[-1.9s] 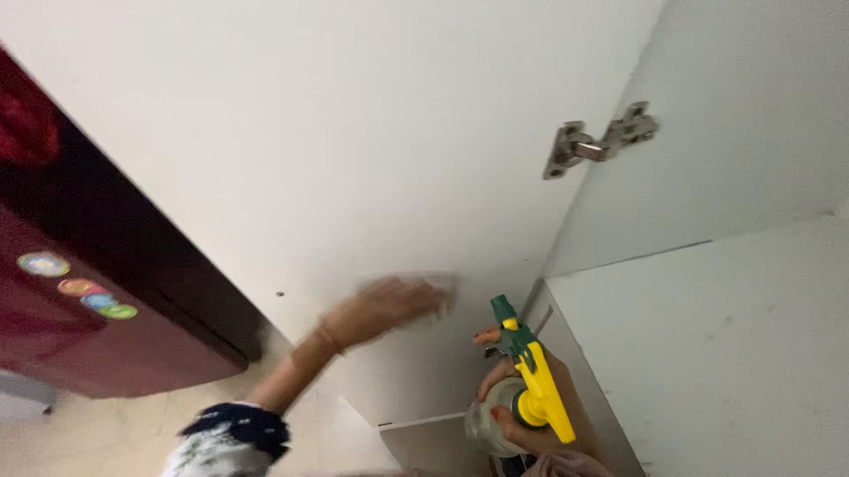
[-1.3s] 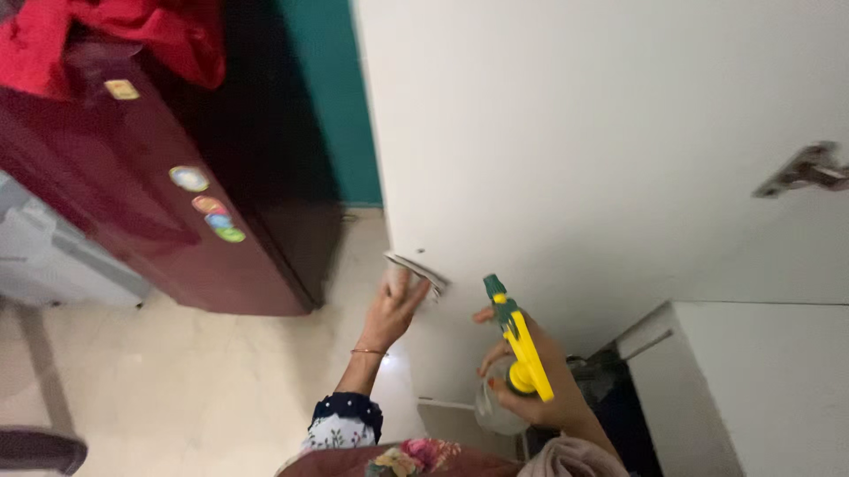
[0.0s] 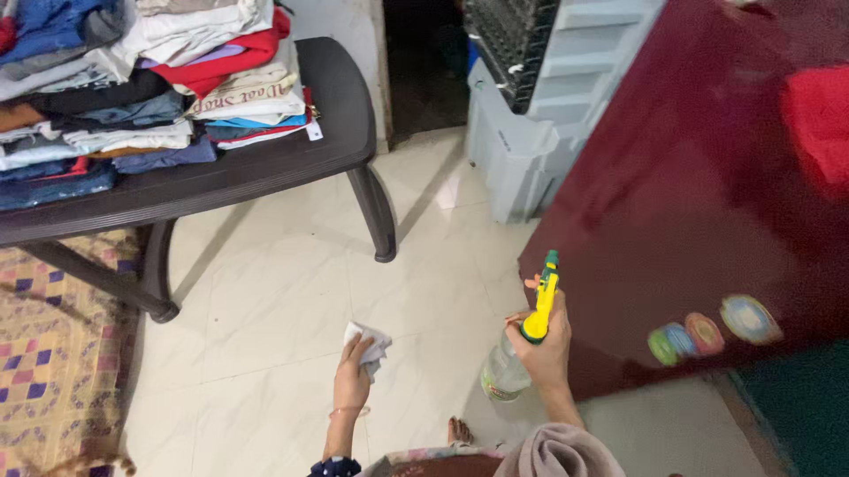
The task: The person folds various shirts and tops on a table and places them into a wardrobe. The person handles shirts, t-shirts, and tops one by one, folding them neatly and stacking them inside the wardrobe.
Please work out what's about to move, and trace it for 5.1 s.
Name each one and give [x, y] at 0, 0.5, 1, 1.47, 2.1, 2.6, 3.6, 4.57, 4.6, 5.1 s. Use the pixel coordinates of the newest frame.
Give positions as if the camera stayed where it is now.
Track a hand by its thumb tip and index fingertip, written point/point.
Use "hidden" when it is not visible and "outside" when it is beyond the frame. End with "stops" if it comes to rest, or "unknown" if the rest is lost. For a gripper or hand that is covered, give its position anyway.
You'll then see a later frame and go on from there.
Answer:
spray bottle with yellow and green trigger: [523, 344] [439, 222] [388, 118] [346, 61] [324, 41] [316, 46] [293, 29] hidden hidden hidden
small white wiping cloth: [367, 347] [322, 286] [325, 157] [321, 142] [324, 148] [326, 136] stops
left hand: [359, 369]/[370, 341] [320, 304]/[325, 281] [328, 181]/[332, 162] [351, 150]/[336, 137] [352, 156]/[339, 145] [317, 155]/[303, 149] [166, 212]/[152, 214] outside outside outside
right hand: [511, 324]/[534, 284] [427, 210]/[432, 175] [380, 110]/[384, 72] [338, 53]/[338, 23] [309, 27]/outside [301, 35]/[304, 6] [289, 25]/[302, 2] [87, 63]/[76, 49] [83, 60]/[71, 47] outside

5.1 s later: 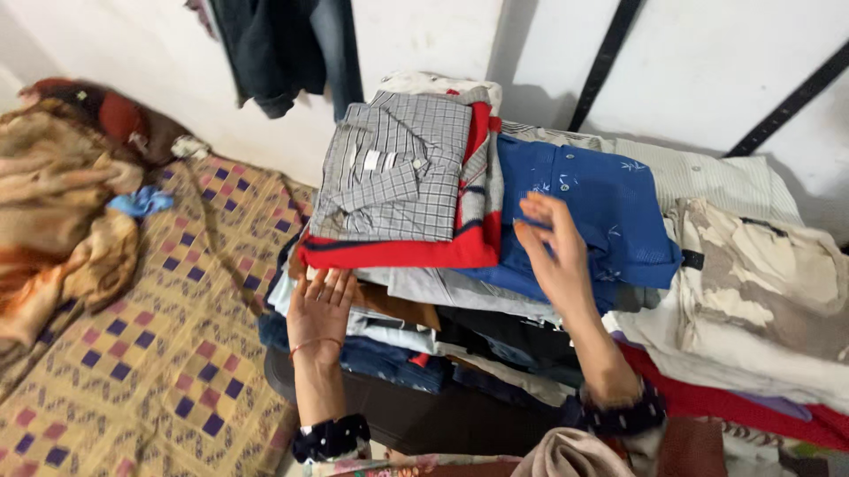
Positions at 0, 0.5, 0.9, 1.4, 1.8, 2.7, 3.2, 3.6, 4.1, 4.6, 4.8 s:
folded grey checked shirt and red sweater bundle: [402, 179] [394, 175] [402, 183] [371, 223] [361, 225] [366, 227] [337, 241] [317, 245] [291, 413] outside outside
left hand: [300, 281]/[322, 271] [255, 208]/[309, 198] [317, 199]/[328, 190] [271, 193]/[292, 181] [232, 286]/[280, 277] [321, 287]/[320, 279] [292, 277]/[253, 262] [291, 300]/[256, 253] outside/[226, 444] outside outside
right hand: [518, 227]/[530, 201] [464, 145]/[485, 163] [443, 160]/[477, 154] [418, 236]/[461, 215] [469, 175]/[496, 185] [399, 160]/[434, 136] [370, 216]/[399, 143] [379, 222]/[341, 200] [333, 370]/[302, 355] outside outside

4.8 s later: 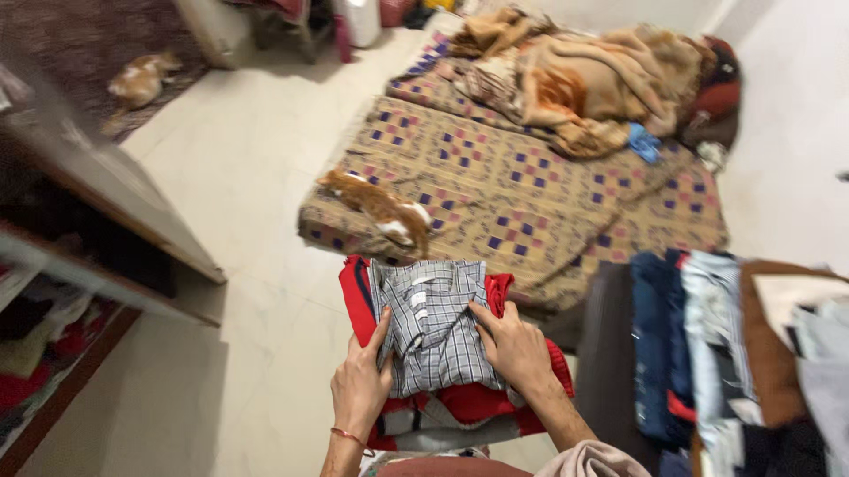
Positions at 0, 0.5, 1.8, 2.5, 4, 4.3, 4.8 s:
folded grey checked shirt and red sweater bundle: [438, 338] [200, 373] outside outside outside outside hidden
left hand: [388, 357]/[386, 309] [162, 413]/[124, 374] outside outside outside outside outside
right hand: [477, 327]/[471, 303] [245, 340]/[230, 318] outside outside outside outside outside

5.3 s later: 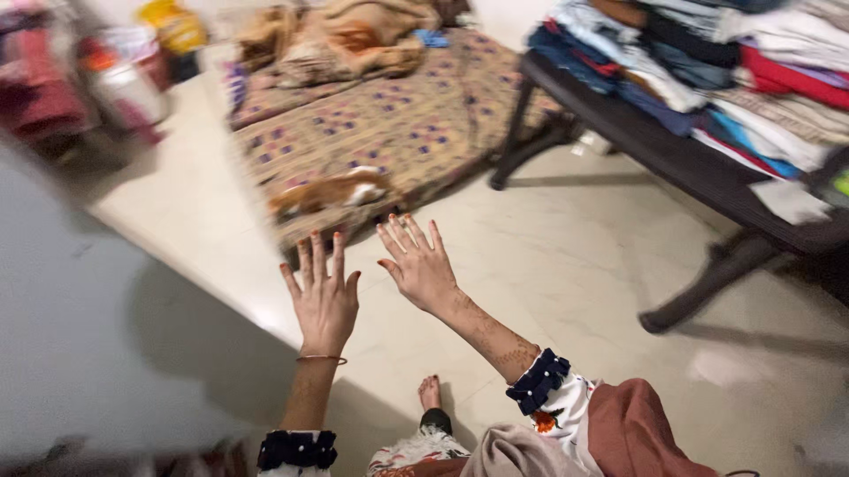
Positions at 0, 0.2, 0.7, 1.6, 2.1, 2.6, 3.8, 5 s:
left hand: [358, 273]/[335, 235] [413, 220]/[399, 182] [500, 144]/[497, 108] [608, 31]/outside [678, 5]/outside outside outside outside
right hand: [380, 263]/[381, 226] [437, 215]/[444, 182] [518, 146]/[531, 121] [668, 36]/outside [746, 2]/outside [769, 5]/outside outside outside

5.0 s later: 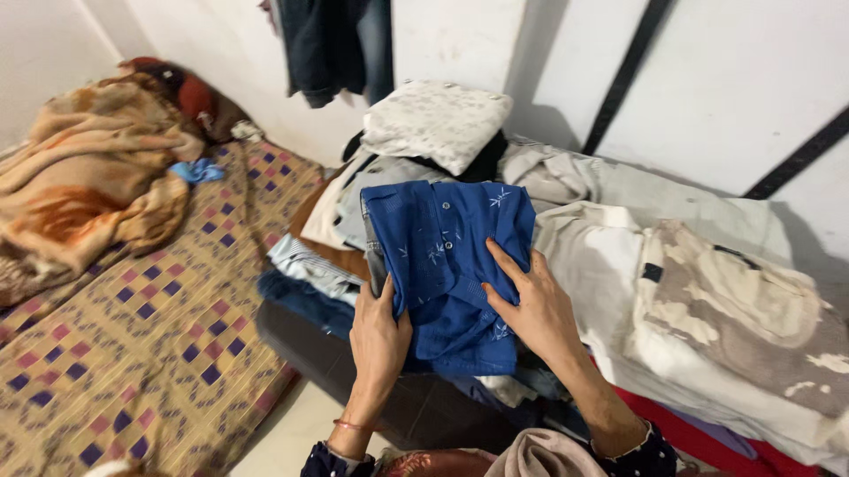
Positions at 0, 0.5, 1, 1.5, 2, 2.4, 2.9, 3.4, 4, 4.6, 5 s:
folded blue printed shirt and grey garment bundle: [448, 276] [192, 448] outside hidden hidden hidden hidden hidden hidden hidden hidden
left hand: [401, 307]/[390, 269] outside outside outside unknown
right hand: [483, 289]/[488, 237] [254, 428]/[224, 378] outside unknown

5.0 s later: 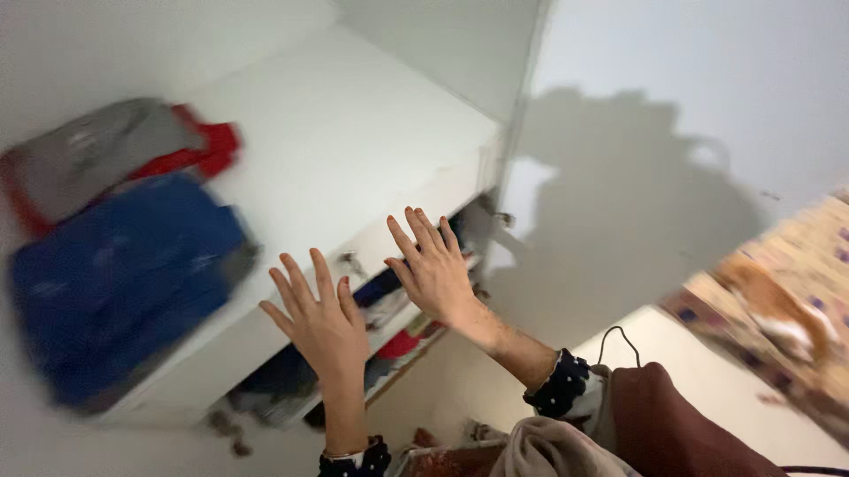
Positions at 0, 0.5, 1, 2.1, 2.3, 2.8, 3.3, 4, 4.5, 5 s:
left hand: [344, 278]/[316, 251] [780, 346]/[780, 298] outside outside outside unknown
right hand: [389, 262]/[393, 218] [810, 347]/outside outside outside unknown

